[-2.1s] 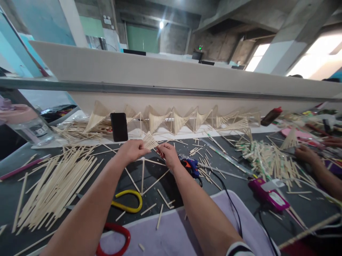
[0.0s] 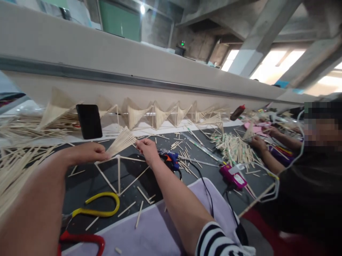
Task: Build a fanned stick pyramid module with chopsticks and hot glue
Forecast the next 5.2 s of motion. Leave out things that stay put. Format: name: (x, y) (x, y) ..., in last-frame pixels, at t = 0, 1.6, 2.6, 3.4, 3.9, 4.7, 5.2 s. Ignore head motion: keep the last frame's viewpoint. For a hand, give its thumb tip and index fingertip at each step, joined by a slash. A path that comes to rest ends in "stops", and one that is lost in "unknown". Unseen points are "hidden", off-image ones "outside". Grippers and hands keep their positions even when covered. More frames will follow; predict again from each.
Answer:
wooden chopstick: hidden hidden hidden hidden outside (124, 145) (120, 144)
left hand: (110, 158)/(99, 160) (108, 141)/(105, 143) (21, 188)/(10, 199) unknown
right hand: (137, 141)/(138, 146) (142, 136)/(140, 139) (161, 124)/(158, 127) (48, 207)/(9, 237) (133, 150)/(120, 143) (141, 144)/(139, 122) (147, 126)/(144, 130)

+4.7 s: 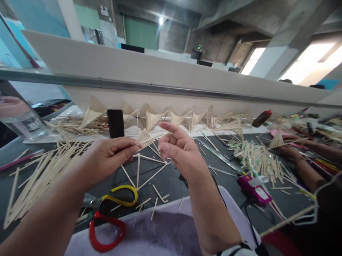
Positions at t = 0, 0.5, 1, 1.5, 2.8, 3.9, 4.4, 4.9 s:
fanned stick pyramid frame: (143, 158) (143, 158) (143, 158) (143, 158) (150, 151) (143, 151) (145, 156) (145, 156)
wooden chopstick: (149, 144) (142, 143) (165, 134) (167, 163) (178, 154) (158, 154) (150, 152) (152, 157)
left hand: (138, 152)/(142, 152) (126, 154)/(124, 161) (125, 170)/(117, 175) (112, 157)/(110, 159) (124, 159)/(125, 155) (125, 196)/(137, 183) (130, 176)/(130, 178) (135, 180)/(135, 182)
right hand: (163, 144)/(161, 126) (166, 129)/(162, 132) (187, 122)/(182, 128) (169, 130)/(169, 138) (164, 137)/(163, 141) (152, 142)/(151, 148) (149, 156)/(148, 160) (152, 159)/(150, 161)

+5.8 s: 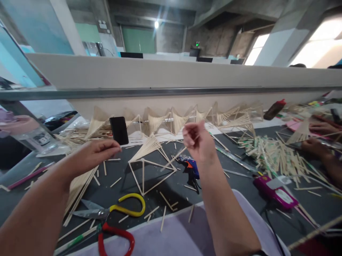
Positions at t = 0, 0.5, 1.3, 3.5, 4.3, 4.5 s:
wooden chopstick: (176, 156) (156, 149) (156, 142) (120, 116) (157, 145) (146, 152)
left hand: (121, 153)/(123, 156) (132, 158)/(136, 160) (133, 149)/(133, 151) (105, 142)/(105, 140) (120, 164)/(119, 166) (124, 166)/(122, 169)
right hand: (200, 120)/(186, 128) (183, 130)/(175, 132) (184, 132)/(184, 134) (173, 136)/(171, 128) (165, 143)/(165, 142) (162, 144)/(161, 145)

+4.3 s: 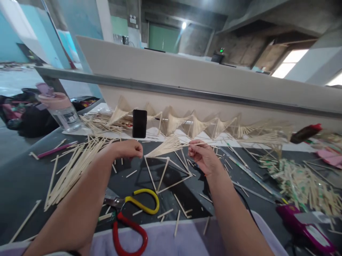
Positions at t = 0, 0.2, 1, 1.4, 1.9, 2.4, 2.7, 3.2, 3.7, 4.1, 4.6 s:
fanned stick pyramid frame: (168, 161) (168, 161) (168, 161) (168, 161) (168, 161) (167, 162) (170, 153) (175, 144) (174, 149) (176, 141) (177, 141)
wooden chopstick: (183, 146) (169, 150) (177, 146) (175, 149) (174, 150) (171, 153) (175, 148) (183, 141) (182, 144) (186, 142) (186, 141)
left hand: (141, 157)/(139, 159) (145, 160)/(143, 162) (159, 155)/(155, 157) (160, 156)/(155, 158) (158, 157)/(156, 157) (152, 168)/(156, 170) (157, 157)/(161, 153) (162, 140)/(164, 140) (159, 139)/(164, 144) (159, 135)/(165, 142) (160, 136)/(164, 142)
right hand: (192, 145)/(191, 144) (188, 146)/(186, 147) (188, 148)/(188, 144) (181, 150)/(180, 150) (185, 147)/(182, 149) (185, 147)/(183, 147) (190, 145)/(187, 145) (199, 143)/(195, 140) (195, 146)/(191, 143) (202, 146)/(199, 142) (200, 146)/(197, 143)

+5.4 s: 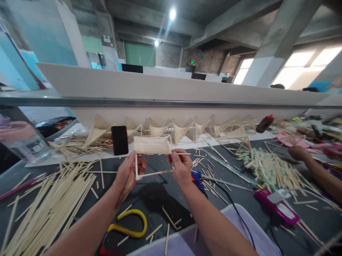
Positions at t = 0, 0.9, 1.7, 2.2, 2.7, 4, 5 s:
fanned stick pyramid frame: (153, 154) (152, 155) (152, 158) (152, 159) (146, 166) stops
wooden chopstick: (162, 153) (161, 154) (160, 155) (160, 153) (157, 150) (132, 149) (137, 145)
red and yellow scissors: (121, 232) (121, 232) (121, 232) (121, 232) (121, 232) (108, 248) (171, 183)
right hand: (174, 153)/(173, 152) (171, 154)/(172, 154) (170, 154)/(170, 155) (172, 151)/(171, 152) (177, 146)/(176, 147) (124, 242)/(123, 232) (177, 195)/(159, 174)

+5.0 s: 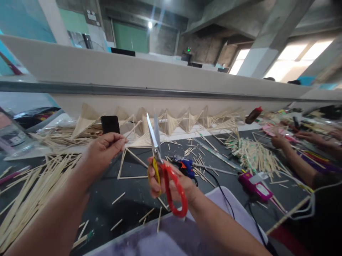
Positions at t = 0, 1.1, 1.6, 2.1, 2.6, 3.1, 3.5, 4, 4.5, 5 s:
wooden chopstick: (128, 134) (131, 144) (134, 147) (133, 146) (137, 149) (129, 149) (132, 147) (129, 150) stops
red and yellow scissors: (162, 169) (151, 169) (152, 169) (152, 169) (153, 170) (151, 171) stops
left hand: (126, 141)/(126, 143) (131, 151)/(131, 154) (136, 152)/(136, 155) (134, 153)/(134, 157) (135, 152)/(135, 154) (132, 152)/(132, 157) (134, 152)/(134, 157) (133, 153)/(130, 158) stops
right hand: (168, 179)/(151, 162) (153, 172)/(146, 156) (154, 175)/(147, 166) (153, 175)/(146, 162) (152, 177)/(147, 165) (152, 177)/(146, 165) (152, 179)/(147, 170) (152, 179)/(145, 168) (151, 177)/(146, 168) (150, 180)/(145, 172)

